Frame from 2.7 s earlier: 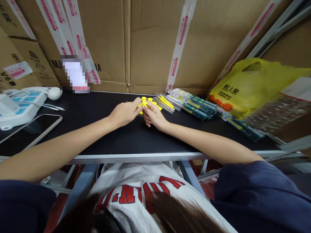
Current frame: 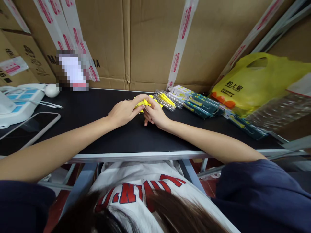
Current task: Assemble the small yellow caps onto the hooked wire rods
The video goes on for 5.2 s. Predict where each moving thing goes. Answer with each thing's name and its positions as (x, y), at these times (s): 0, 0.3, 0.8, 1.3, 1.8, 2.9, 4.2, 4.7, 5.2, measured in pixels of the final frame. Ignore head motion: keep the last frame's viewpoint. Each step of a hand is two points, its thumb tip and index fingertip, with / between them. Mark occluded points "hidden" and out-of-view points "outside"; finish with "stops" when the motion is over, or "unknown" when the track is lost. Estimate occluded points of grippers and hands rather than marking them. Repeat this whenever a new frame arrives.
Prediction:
left hand: (142, 107)/(144, 97) (142, 107)/(141, 99) (140, 103)/(138, 98) (140, 104)/(139, 100) (142, 103)/(141, 102) (140, 108)/(139, 104) (138, 108)/(136, 104) (139, 107)/(138, 104) (138, 105)/(136, 101)
right hand: (140, 103)/(141, 103) (141, 103)/(142, 104) (142, 106)/(144, 110) (142, 107)/(145, 112) (146, 103)/(145, 96) (145, 107)/(147, 105) (138, 105)/(143, 111) (141, 107)/(145, 110) (139, 103)/(143, 112)

